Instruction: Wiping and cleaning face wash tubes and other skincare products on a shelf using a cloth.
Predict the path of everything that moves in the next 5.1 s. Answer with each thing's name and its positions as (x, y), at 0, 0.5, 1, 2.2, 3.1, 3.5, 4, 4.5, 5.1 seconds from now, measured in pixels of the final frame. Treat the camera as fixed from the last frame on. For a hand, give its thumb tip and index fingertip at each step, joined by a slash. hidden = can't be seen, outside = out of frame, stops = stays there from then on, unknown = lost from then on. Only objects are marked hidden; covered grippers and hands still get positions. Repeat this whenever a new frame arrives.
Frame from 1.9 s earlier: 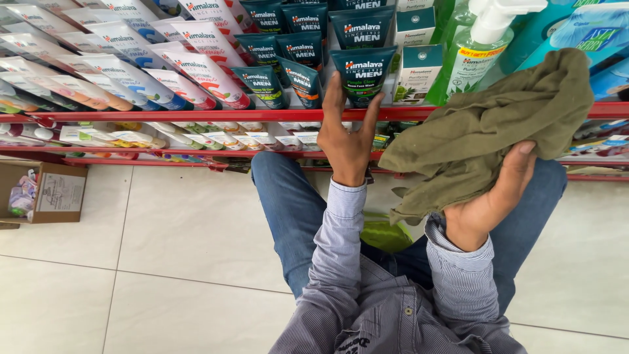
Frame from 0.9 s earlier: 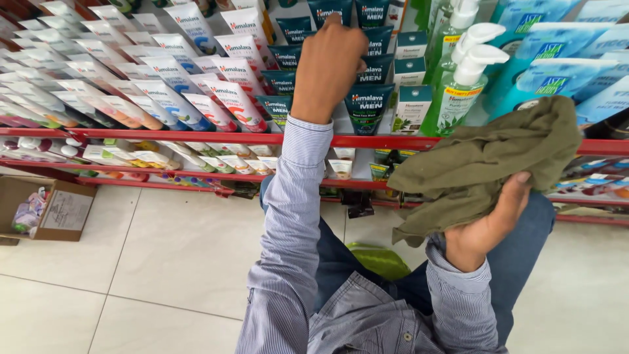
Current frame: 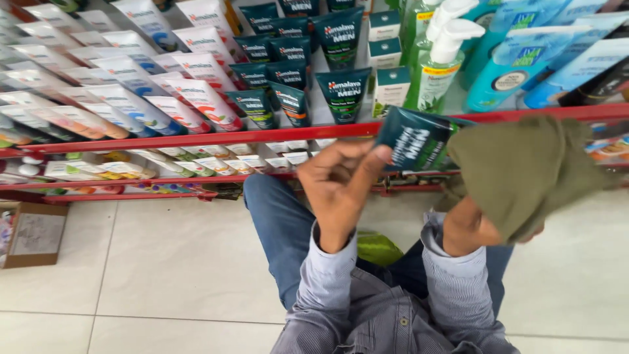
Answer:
olive green cloth: (521, 169) (506, 133) (536, 131) (512, 165) (485, 136) (512, 159) (508, 157) (510, 148) (503, 148)
dark green Himalaya Men face wash tube: (418, 141) (430, 146) (443, 143) (442, 182) (427, 205) (377, 169) outside (341, 32) (338, 53)
left hand: (379, 152)/(372, 145) (405, 169)/(401, 160) (380, 160)/(380, 151) (446, 215)/(438, 154) (434, 240)/(431, 163) (400, 200)/(374, 150) outside (329, 17)/(321, 4) (329, 8)/(327, 6)
right hand: (494, 177)/(520, 151) (482, 150)/(488, 124) (529, 162)/(553, 114) (485, 195)/(484, 150) (508, 153)/(474, 119) (557, 166)/(533, 128) (547, 173)/(532, 122) (551, 158)/(524, 117) (537, 159)/(513, 123)

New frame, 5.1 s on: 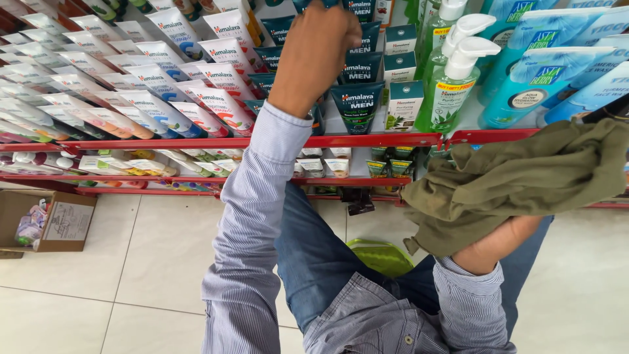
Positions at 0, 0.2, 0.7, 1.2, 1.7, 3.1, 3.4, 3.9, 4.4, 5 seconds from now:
olive green cloth: (516, 182) (511, 179) (502, 187) (518, 197) (437, 188) (456, 218) (574, 174) (541, 164) (539, 138) (577, 177)
dark green Himalaya Men face wash tube: (366, 39) (366, 39) (357, 20) (380, 101) (482, 157) (475, 153) (476, 182) (466, 184) (501, 175) (480, 177)
left hand: (354, 37)/(353, 35) (359, 31)/(352, 21) (343, 1)/outside (329, 126)/(325, 123) (403, 201)/(407, 191) (444, 200)/(423, 161) (447, 216)/(432, 175) (432, 222)/(419, 184) (438, 223)/(459, 215) (429, 214)/(447, 215)
right hand: (549, 196)/(527, 158) (542, 199)/(524, 161) (538, 199)/(529, 158) (485, 222)/(507, 214) (431, 219)/(439, 217) (466, 186)/(488, 162) (553, 219)/(612, 185) (531, 199)/(551, 182) (506, 196)/(546, 156) (583, 198)/(618, 181)

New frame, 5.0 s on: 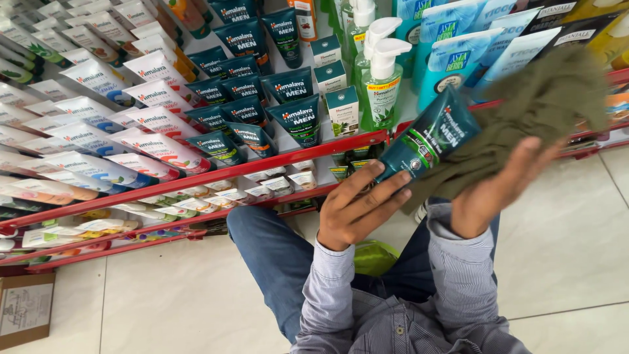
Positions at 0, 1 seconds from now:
olive green cloth: (516, 118) (492, 135)
left hand: (391, 188)/(407, 185) (395, 205)/(400, 202)
right hand: (525, 137)/(552, 113) (466, 131)/(503, 145)

